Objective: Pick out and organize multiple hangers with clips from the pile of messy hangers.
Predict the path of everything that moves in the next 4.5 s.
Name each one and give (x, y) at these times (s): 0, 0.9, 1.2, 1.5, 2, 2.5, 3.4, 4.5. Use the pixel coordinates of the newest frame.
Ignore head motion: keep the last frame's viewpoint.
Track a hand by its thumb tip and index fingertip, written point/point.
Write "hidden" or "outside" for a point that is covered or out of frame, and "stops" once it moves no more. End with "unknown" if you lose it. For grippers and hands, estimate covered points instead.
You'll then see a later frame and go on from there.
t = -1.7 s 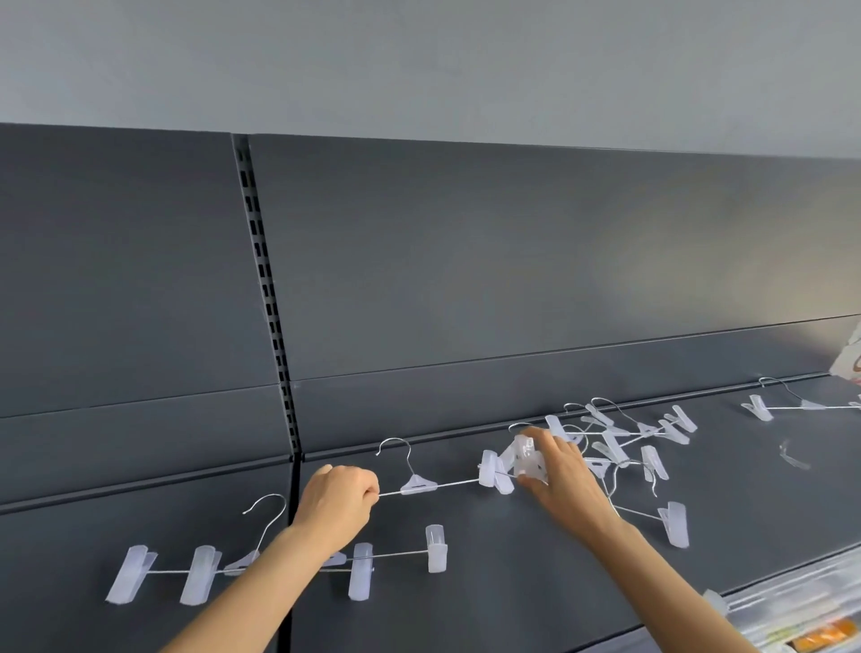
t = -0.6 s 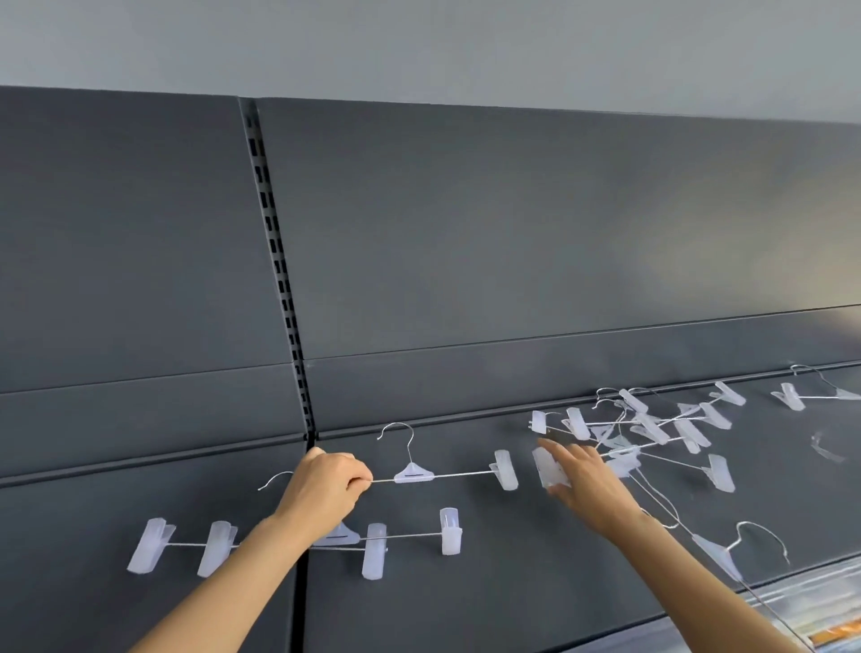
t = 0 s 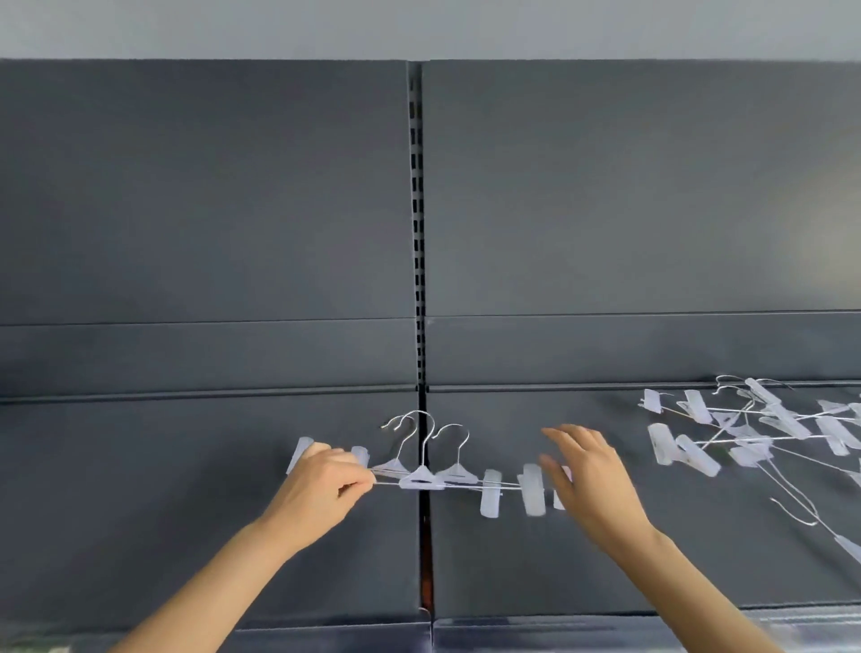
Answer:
white clip hanger: (421, 479) (427, 511) (420, 497) (395, 494) (375, 493) (406, 483) (369, 493) (316, 494)
white clip hanger: (390, 470) (390, 470) (387, 468) (392, 468) (388, 468) (416, 465) (411, 462) (407, 453)
white clip hanger: (457, 475) (454, 473) (454, 469) (427, 484) (405, 491) (435, 485) (401, 495) (342, 492)
left hand: (353, 473)/(346, 495) (422, 517)/(417, 457) (417, 492)/(423, 459) (389, 487)/(369, 495) (367, 488)/(349, 503) (394, 477)/(398, 485) (361, 486)/(382, 501) (308, 500)/(310, 506)
right hand: (546, 464)/(546, 447) (481, 477)/(470, 463) (480, 464)/(469, 462) (456, 476)/(451, 482) (442, 474)/(444, 490) (485, 480)/(483, 476) (480, 480)/(473, 480) (457, 459)/(449, 466)

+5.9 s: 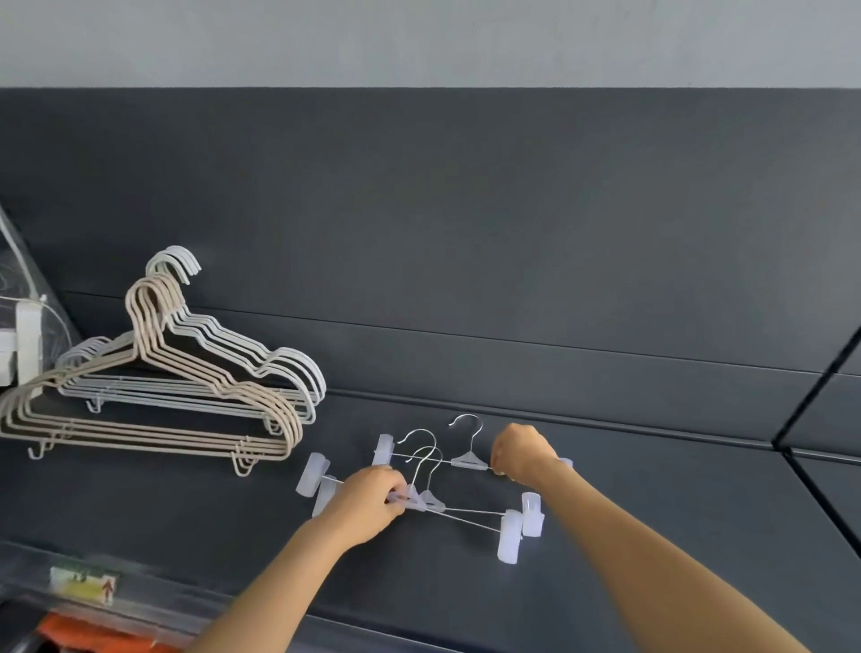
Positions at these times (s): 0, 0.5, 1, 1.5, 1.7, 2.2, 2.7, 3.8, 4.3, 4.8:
white clip hanger: (410, 498) (423, 474) (438, 474) (436, 527) (436, 534) (440, 528) (440, 528) (440, 528) (440, 528) hidden
white clip hanger: (470, 462) (448, 449) stops
white clip hanger: (430, 502) (442, 480) (462, 479) (462, 488) (461, 488) (447, 474) (442, 473) (437, 472) (437, 472) hidden
left hand: (398, 497)/(393, 503) (413, 469)/(413, 471) (424, 468)/(415, 483) (428, 524)/(423, 523) (441, 532)/(433, 518) (450, 499)/(438, 470) (444, 494)/(432, 465) (452, 516)/(450, 499) (672, 566)/(662, 524) outside
right hand: (514, 460)/(508, 465) (490, 446)/(492, 451) (521, 543)/(509, 530) (514, 525)/(513, 500) (555, 518)/(559, 490) (541, 483)/(545, 482) (544, 481)/(554, 506) (540, 537)/(546, 494) (805, 640)/(824, 583) outside

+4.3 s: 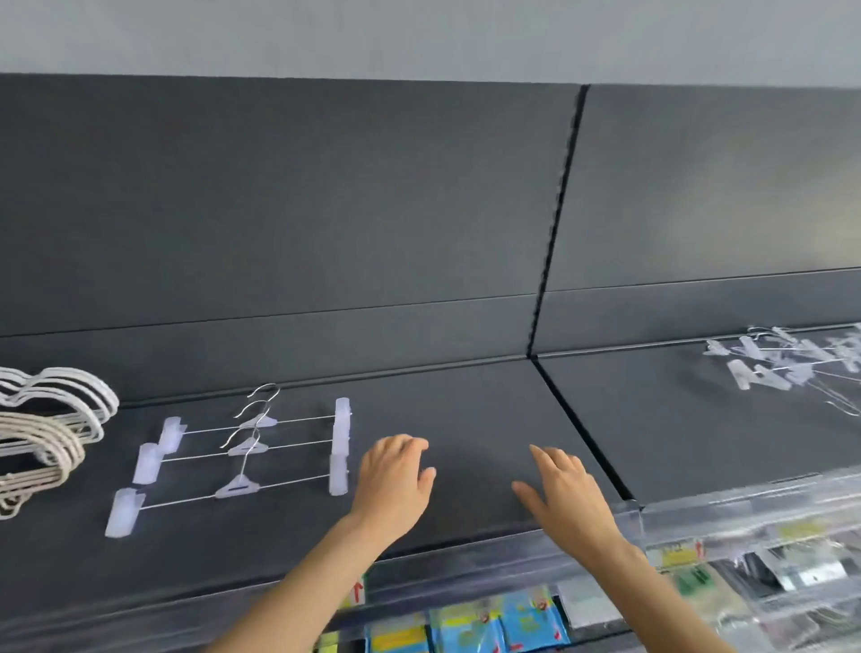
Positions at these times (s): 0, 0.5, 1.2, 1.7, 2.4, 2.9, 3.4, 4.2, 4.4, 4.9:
white clip hanger: hidden outside outside outside outside (776, 396) (795, 398) (840, 371) (840, 366) (808, 364)
white clip hanger: (799, 374) (799, 374) (799, 374) (799, 374) (799, 374) (799, 374) (786, 375) (817, 364) (823, 368) (824, 358)
white clip hanger: hidden (793, 364) (793, 364) (799, 349) (839, 343) stops
left hand: (432, 453)/(429, 427) (683, 455)/(664, 428) (803, 395)/(795, 379) (743, 365)/(743, 351) (764, 416)/(773, 419) (684, 409)/(686, 409) (735, 395)/(720, 392) (760, 372)/(777, 381) (764, 364)/(777, 375) (732, 360)/(745, 367)
right hand: (514, 472)/(530, 432) (787, 486)/(787, 446) outside outside (817, 405)/(783, 395) (805, 376)/(790, 372) (793, 376)/(784, 379) (820, 370)/(838, 381) (826, 373)/(852, 382) (821, 361)/outside

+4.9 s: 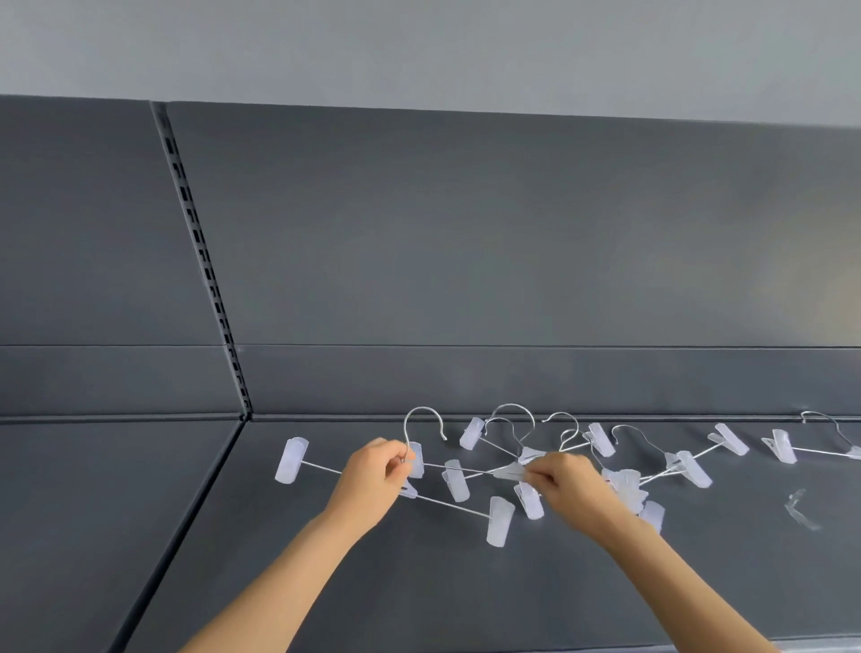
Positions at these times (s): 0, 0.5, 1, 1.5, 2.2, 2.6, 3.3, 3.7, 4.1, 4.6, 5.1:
white clip hanger: (401, 487) (400, 497) (285, 511) outside outside outside (7, 436) (44, 453) (37, 498) (56, 498) (37, 492)
white clip hanger: (511, 471) (471, 485) (426, 475) (192, 473) (86, 463) stops
left hand: (405, 457)/(414, 469) (409, 457)/(403, 482) (293, 477)/(295, 485) (5, 546)/(15, 531) outside (48, 472)/(13, 492) (70, 446)/(78, 461) outside/(10, 504) unknown
right hand: (531, 472)/(554, 491) (489, 485)/(485, 500) (448, 477)/(456, 492) (223, 473)/(213, 480) (115, 450)/(125, 465) (127, 484)/(122, 489) (95, 494)/(89, 516) (154, 447)/(178, 411) (176, 481)/(202, 458) (182, 486)/(191, 477) (167, 484)/(185, 464)

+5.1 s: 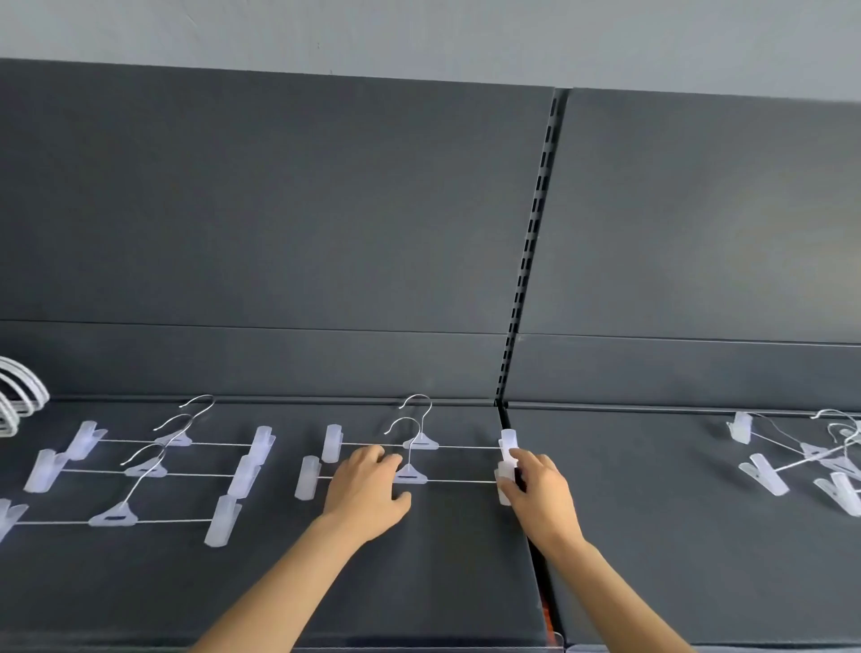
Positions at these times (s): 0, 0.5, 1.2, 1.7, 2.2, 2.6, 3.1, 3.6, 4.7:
white clip hanger: (841, 466) (841, 466) (841, 466) (847, 466) (851, 495) outside outside outside outside
white clip hanger: (817, 452) (817, 452) (857, 459) (824, 454) (828, 448) (840, 469) (831, 465) stops
left hand: (408, 481)/(400, 454) (538, 479)/(531, 452) (839, 472)/(821, 469) (808, 450)/(795, 462) (787, 434)/(809, 459) (786, 459)/(813, 473) (854, 493)/(843, 505) (849, 491)/(846, 501) outside
right hand: (504, 472)/(504, 452) (665, 499)/(670, 471) outside outside outside outside outside outside outside

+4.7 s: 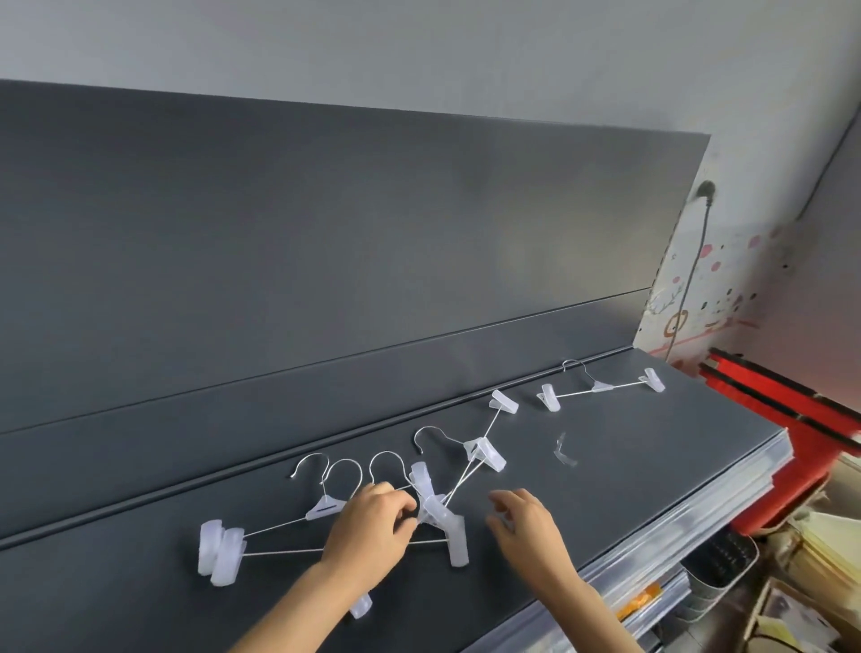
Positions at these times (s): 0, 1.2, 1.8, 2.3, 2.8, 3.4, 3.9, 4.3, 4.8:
white clip hanger: (347, 543) (347, 543) (347, 543) (347, 543) (347, 543) (347, 543) (347, 543) (360, 541) (356, 527)
white clip hanger: (326, 508) (326, 508) (326, 508) (326, 508) (326, 508) (326, 508) (326, 508) (327, 496) (330, 489)
white clip hanger: (430, 512) (430, 512) (435, 502) (435, 478) (361, 499) (321, 587) stops
white clip hanger: (475, 450) (480, 437) (494, 440) (514, 431) (496, 459) (395, 572) (351, 595) (337, 600) (337, 589)
left hand: (416, 500)/(421, 490) (432, 507)/(404, 487) (392, 509)/(404, 508) (391, 498)/(402, 507) (316, 508)/(330, 511) (267, 587)/(278, 584) (178, 543)/(217, 503) (278, 518)/(293, 516) (282, 510)/(297, 500)
right hand: (491, 507)/(486, 486) (494, 426)/(481, 431) (506, 428)/(497, 436) (530, 423)/(520, 428) (513, 462)/(510, 464) (416, 587)/(418, 591) (375, 586)/(378, 606) (354, 589)/(351, 560) (330, 592)/(343, 581)

